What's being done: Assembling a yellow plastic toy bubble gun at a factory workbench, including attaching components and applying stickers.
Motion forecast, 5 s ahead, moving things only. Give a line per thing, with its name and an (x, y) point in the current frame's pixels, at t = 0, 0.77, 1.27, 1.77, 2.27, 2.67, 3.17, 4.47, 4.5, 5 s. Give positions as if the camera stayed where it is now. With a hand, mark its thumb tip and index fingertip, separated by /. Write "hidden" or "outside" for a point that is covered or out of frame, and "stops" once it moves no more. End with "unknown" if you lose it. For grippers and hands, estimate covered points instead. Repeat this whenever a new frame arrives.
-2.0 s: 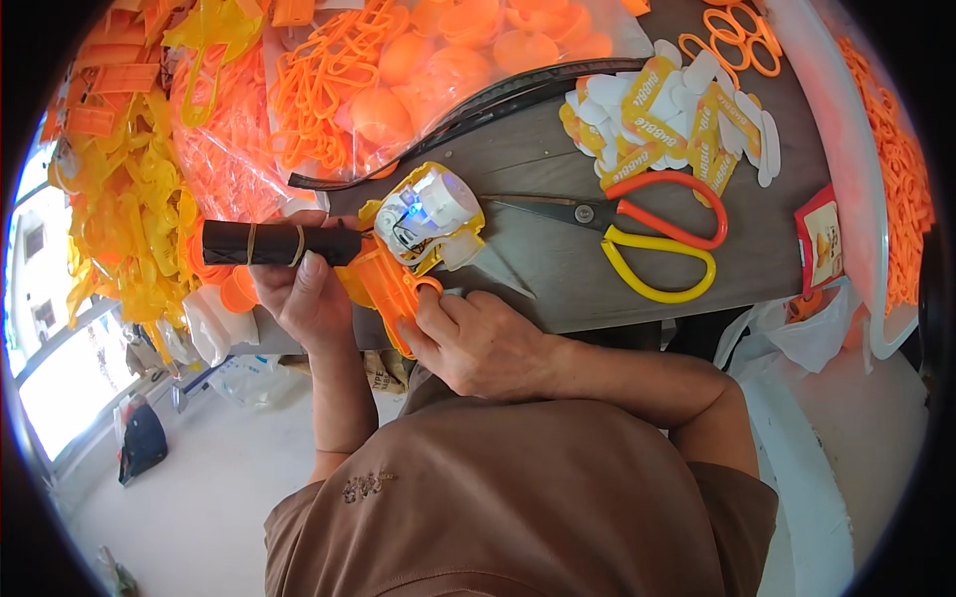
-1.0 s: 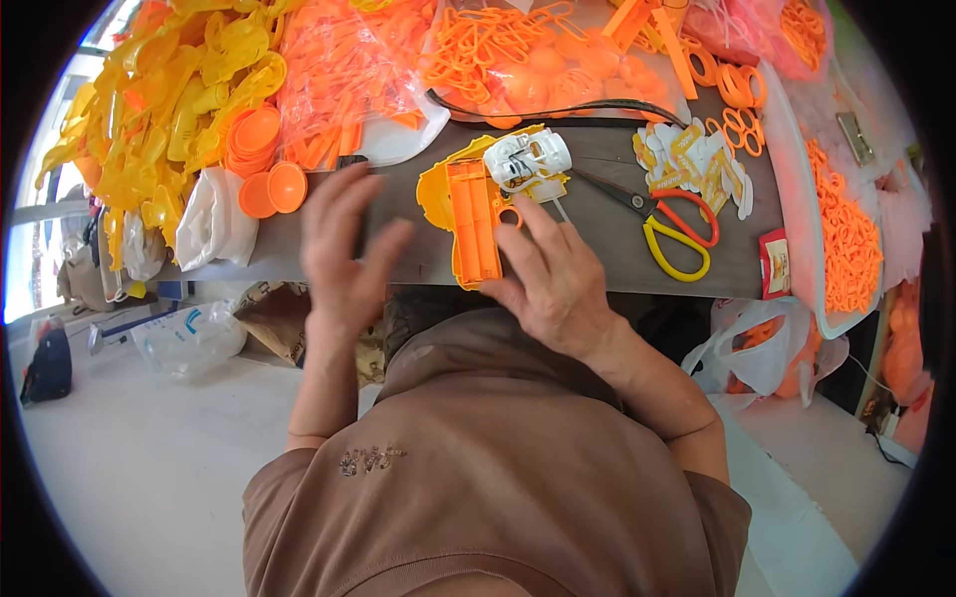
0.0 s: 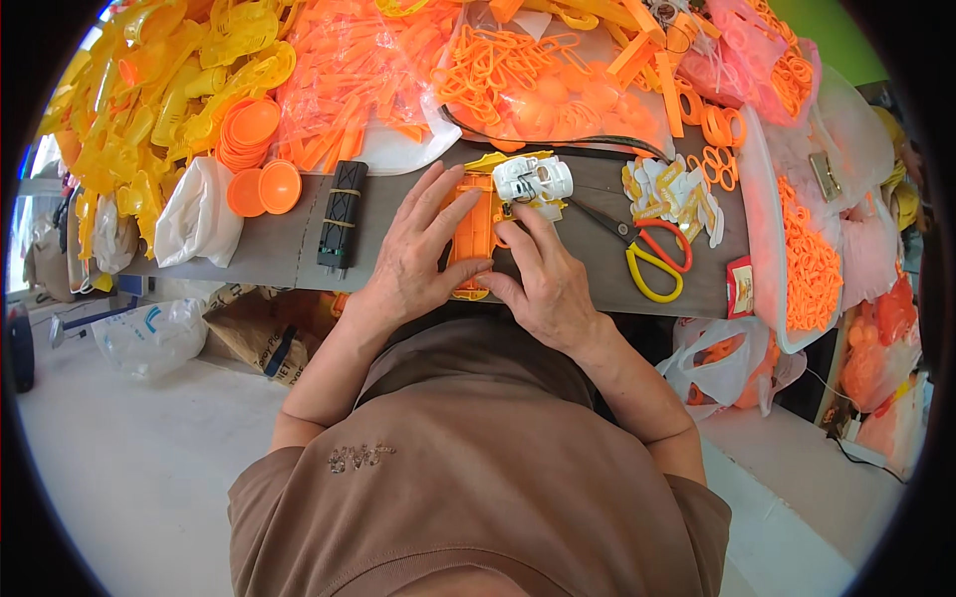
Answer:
yellow bubble gun body with motor and orange grip: (493, 206) (493, 207) (493, 207) (493, 207) (493, 207) (493, 207) (493, 207) (472, 249) (471, 249) (466, 254)
yellow gun cover shell: hidden hidden hidden hidden hidden hidden (509, 102) (515, 196) (514, 196) (508, 204)
left hand: (479, 264)/(477, 193) (483, 265)/(468, 179) (441, 246)/(413, 186) (427, 231)/(416, 192) (427, 233)/(415, 199) (422, 229)/(413, 196) (385, 206)/(381, 126) (500, 225)/(531, 158) (499, 226)/(532, 159) (492, 240)/(533, 169)
right hand: (485, 279)/(504, 224) (634, 196)/(639, 182) (699, 149)/(699, 142) (658, 118)/(657, 111) outside outside (523, 175)/(514, 133) (555, 303)/(559, 288) (561, 294)/(565, 279) (551, 233)/(565, 199)

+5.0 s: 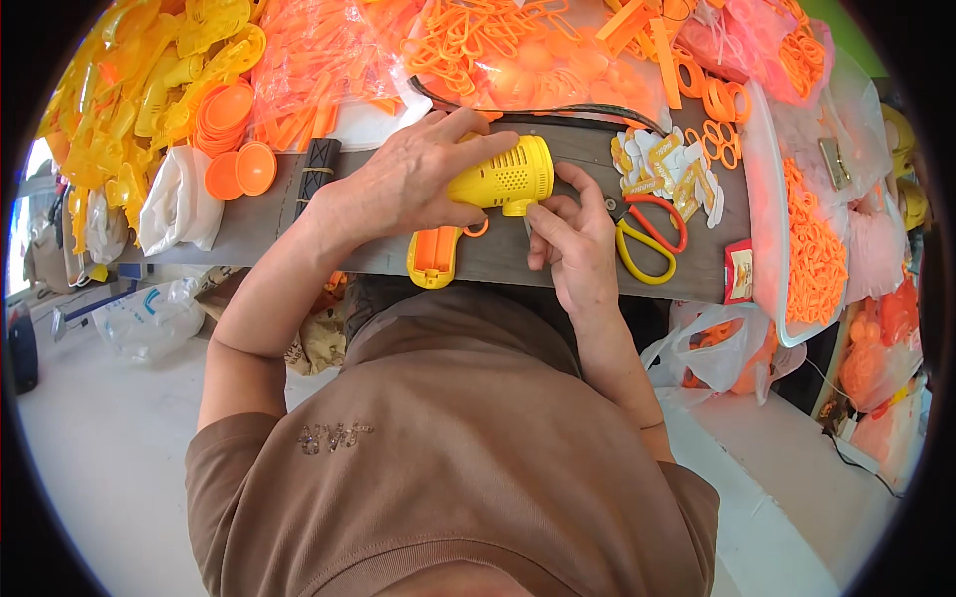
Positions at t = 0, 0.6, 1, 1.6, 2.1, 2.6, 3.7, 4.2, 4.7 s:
yellow bubble gun body with motor and orange grip: (445, 228) (444, 232) (443, 260) (448, 264) (420, 216) (428, 165) (341, 201) (352, 192) (350, 183)
yellow gun cover shell: (487, 176) (471, 187) (440, 239) (444, 231) (412, 174) (400, 150) (322, 192) (335, 184) (333, 175)
orange oval cap: hidden hidden hidden hidden hidden hidden hidden (484, 137) (454, 135)
left hand: (470, 214)/(512, 139) (458, 233)/(486, 127) (423, 309)/(442, 205) (416, 270)/(424, 186) (256, 165)/(368, 125) (444, 219)/(433, 58) (301, 185)/(316, 134) (340, 175)/(323, 128) (334, 171)/(319, 126)
right hand: (532, 207)/(551, 170) (505, 217)/(533, 162) (492, 297)/(540, 165) (455, 319)/(486, 173) (440, 279)/(517, 138) (407, 192)/(447, 49) (481, 151)/(484, 137) (497, 153)/(512, 150) (527, 165)/(529, 143)

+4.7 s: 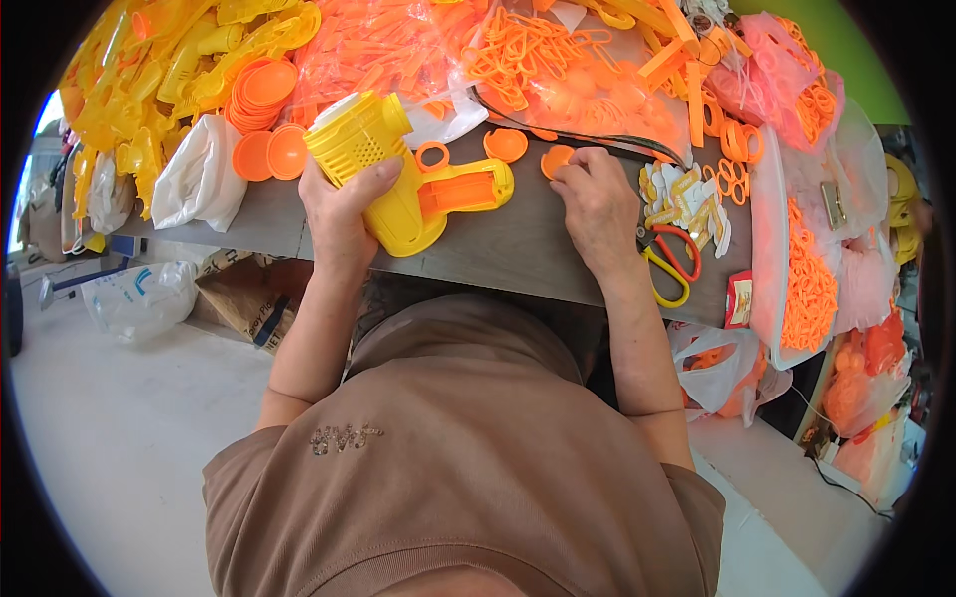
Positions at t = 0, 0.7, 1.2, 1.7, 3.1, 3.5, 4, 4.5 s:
yellow bubble gun body with motor and orange grip: (391, 182) (393, 202) (405, 249) (386, 254) (478, 245) (487, 254) (491, 262) (485, 287)
yellow gun cover shell: (379, 172) (379, 188) (390, 235) (371, 245) (466, 239) (475, 254) (484, 265) (480, 311)
orange handle end cap: (557, 161) (526, 210) (522, 285) (504, 276) (565, 297) (552, 301) (569, 303) (573, 310)
small orange ring: hidden hidden hidden hidden (629, 217) (553, 230) (544, 229) (549, 281)
left hand: (385, 167)/(367, 119) (367, 181)/(383, 126) (382, 230)/(409, 170) (356, 235)/(377, 182) (487, 237)/(488, 175) (517, 263)/(498, 192) (515, 280)/(489, 200) (508, 343)/(486, 225)
right hand: (559, 184)/(564, 164) (529, 219)/(519, 184) (517, 299)/(506, 255) (509, 286)/(497, 243) (628, 230)/(635, 202) (545, 261)/(555, 158) (535, 252)/(555, 192) (535, 308)/(554, 253)

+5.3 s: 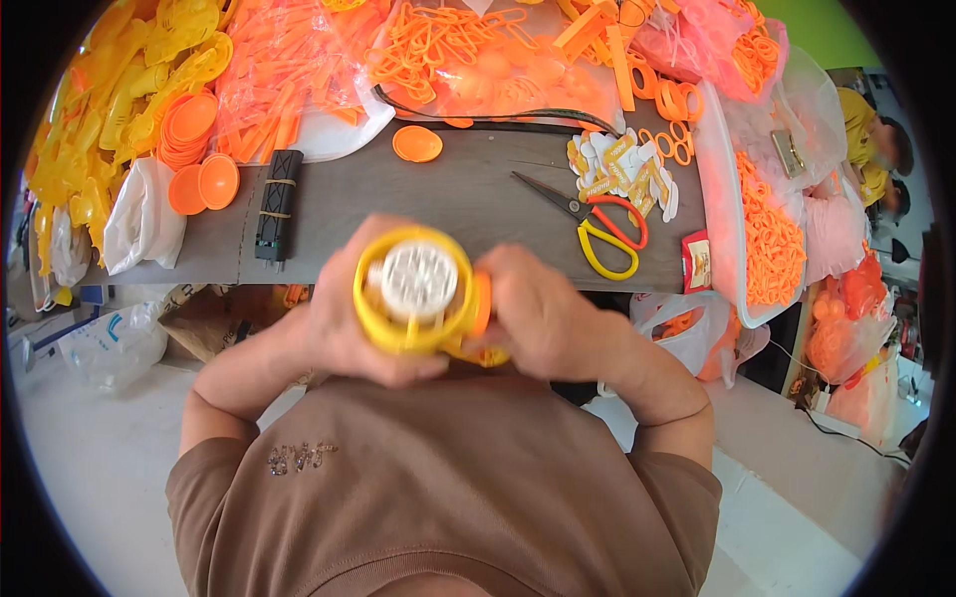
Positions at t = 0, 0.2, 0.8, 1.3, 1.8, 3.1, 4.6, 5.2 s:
yellow bubble gun body with motor and orange grip: (418, 298) (419, 264) (441, 270) (445, 283) (438, 279) (439, 333) (416, 284) (407, 247)
yellow gun cover shell: (411, 337) (409, 269) (429, 264) (437, 274) (431, 270) (432, 326) (419, 268) (410, 232)
orange handle end cap: (509, 310) (511, 313) (493, 329) (489, 338) (480, 336) hidden (374, 373) (359, 343)
small orange ring: (480, 304) (480, 235) (503, 252) (509, 272) (497, 273) (489, 312) (482, 314) (467, 276)
large orange nozzle ring: hidden hidden (618, 113) (467, 218) (466, 210) (449, 277) (529, 248) (512, 213)
left hand: (436, 355)/(428, 240) (444, 296)/(435, 192) (466, 294)/(463, 202) (478, 308)/(479, 224) (472, 297)/(470, 210) (460, 347)/(459, 248) (393, 292)/(395, 229) (342, 201)/(334, 172)
right hand: (466, 332)/(481, 301) (633, 124)/(638, 112) (650, 114)/(626, 108) (431, 184)/(434, 183) (472, 247)/(427, 179) (470, 319)/(457, 265) (529, 249)/(499, 201) (510, 211)/(491, 175)

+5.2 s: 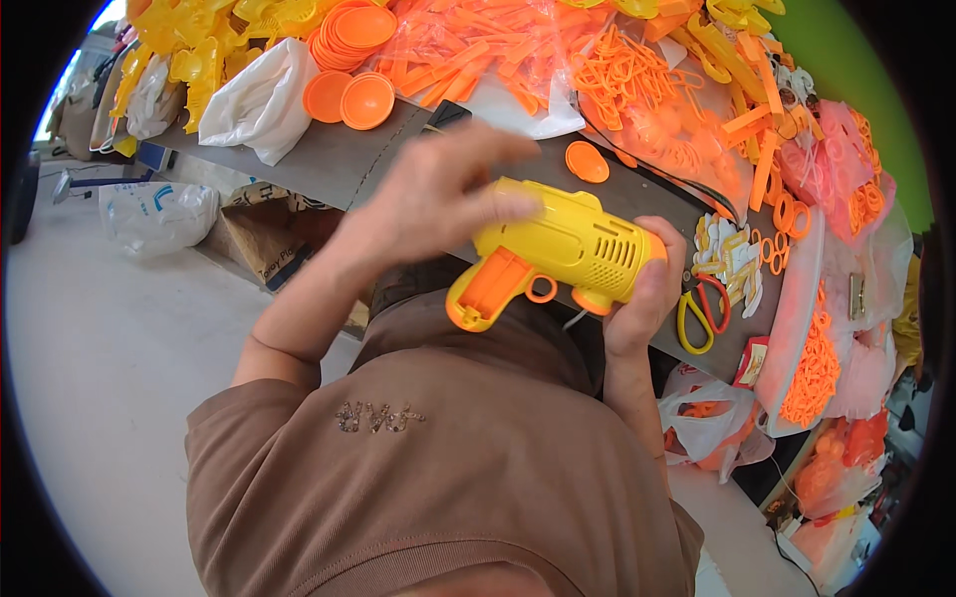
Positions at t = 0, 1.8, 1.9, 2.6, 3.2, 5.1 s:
yellow bubble gun body with motor and orange grip: (547, 251) (559, 283) (558, 283) (586, 245) (578, 243) (580, 254)
yellow gun cover shell: (556, 239) (567, 275) (566, 275) (596, 234) (589, 232) (590, 246)
orange handle end cap: (462, 321) (513, 341) (512, 342) (513, 314) (503, 308) (502, 306)
small orange ring: (592, 301) (594, 322) (593, 322) (631, 294) (623, 291) (612, 301)
large orange nozzle ring: (653, 264) (636, 281) (635, 281) (685, 259) (679, 257) (667, 278)
orange top sight piece: hidden (568, 234) (567, 234) (610, 195) (603, 192) (614, 210)
round orange dome cap: hidden hidden hidden hidden (350, 96) (528, 216)
round orange dome cap: (366, 100) (366, 100) (366, 100) (366, 100) (363, 100) (379, 158)
left hand: (518, 183)/(509, 150) (552, 310)/(571, 210) (551, 310)/(570, 211) (390, 116)/(360, 96) (360, 98)/(355, 92) (574, 168)/(591, 173)
right hand: (658, 264)/(643, 221) (636, 285)/(630, 240) (635, 284)/(628, 239) (699, 257)/(683, 216) (688, 251)/(674, 212) (690, 270)/(661, 251)

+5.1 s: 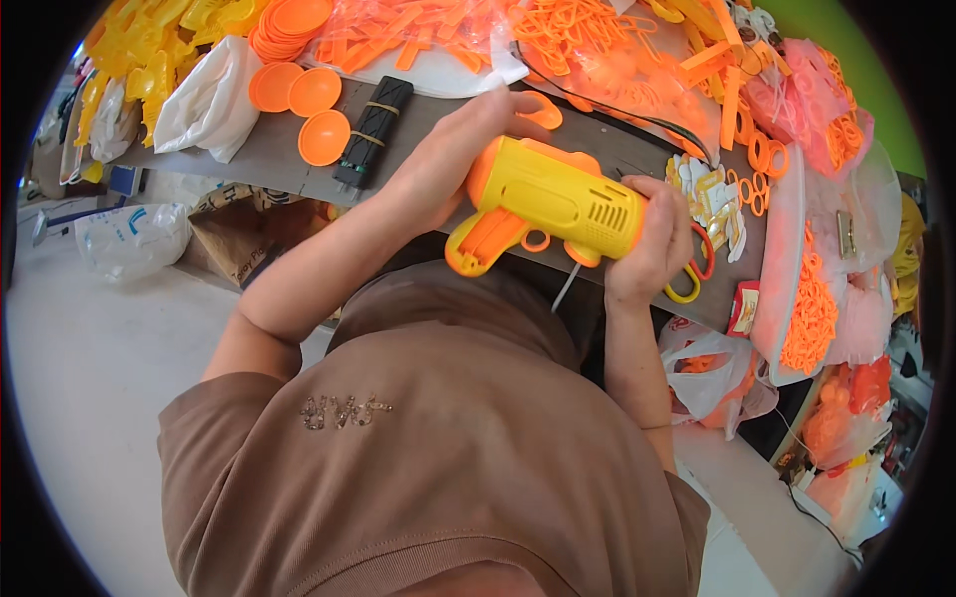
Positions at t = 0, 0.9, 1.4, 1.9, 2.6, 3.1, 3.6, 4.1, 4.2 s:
yellow bubble gun body with motor and orange grip: (541, 206) (550, 180) (542, 178) (522, 184) (534, 180) stops
yellow gun cover shell: (550, 196) (561, 171) (552, 166) (529, 167) (547, 172) stops
orange handle end cap: (460, 266) (481, 252) (482, 254) (481, 255) (459, 251) (463, 249) stops
small orange ring: (583, 254) (590, 216) (589, 213) (581, 219) (570, 227) (579, 222) stops
large orange nozzle ring: (638, 222) (634, 183) (628, 176) (626, 185) (623, 198) (635, 188) (635, 188) hidden hidden
orange top sight piece: (572, 157) (563, 131) (558, 130) (558, 130) (555, 136) stops
round orange dome cap: (481, 172) (492, 157) (486, 156) (490, 159) (480, 148) hidden hidden hidden hidden
orange oblong trim loop: hidden (635, 26) (634, 66) (539, 162) (528, 165) (546, 162) stops
yellow Bubble sticker: hidden hidden hidden hidden (692, 211) (676, 200) (575, 163) (611, 173) (616, 179)
left hand: (521, 114)/(545, 123) (534, 183)/(524, 123) (534, 186)/(523, 123) (533, 188)/(532, 130) (510, 165)/(511, 117) (561, 183)/(564, 126) (586, 146)/(584, 142) (519, 139)/(522, 136) (498, 160)/(507, 136)
right hand: (662, 212)/(630, 196) (602, 51)/(612, 52) (631, 95)/(630, 86) (561, 166)/(557, 156) (701, 218)/(708, 210) (695, 202)/(699, 194) (588, 171)/(619, 121) (613, 200)/(638, 181) (623, 203)/(645, 183)

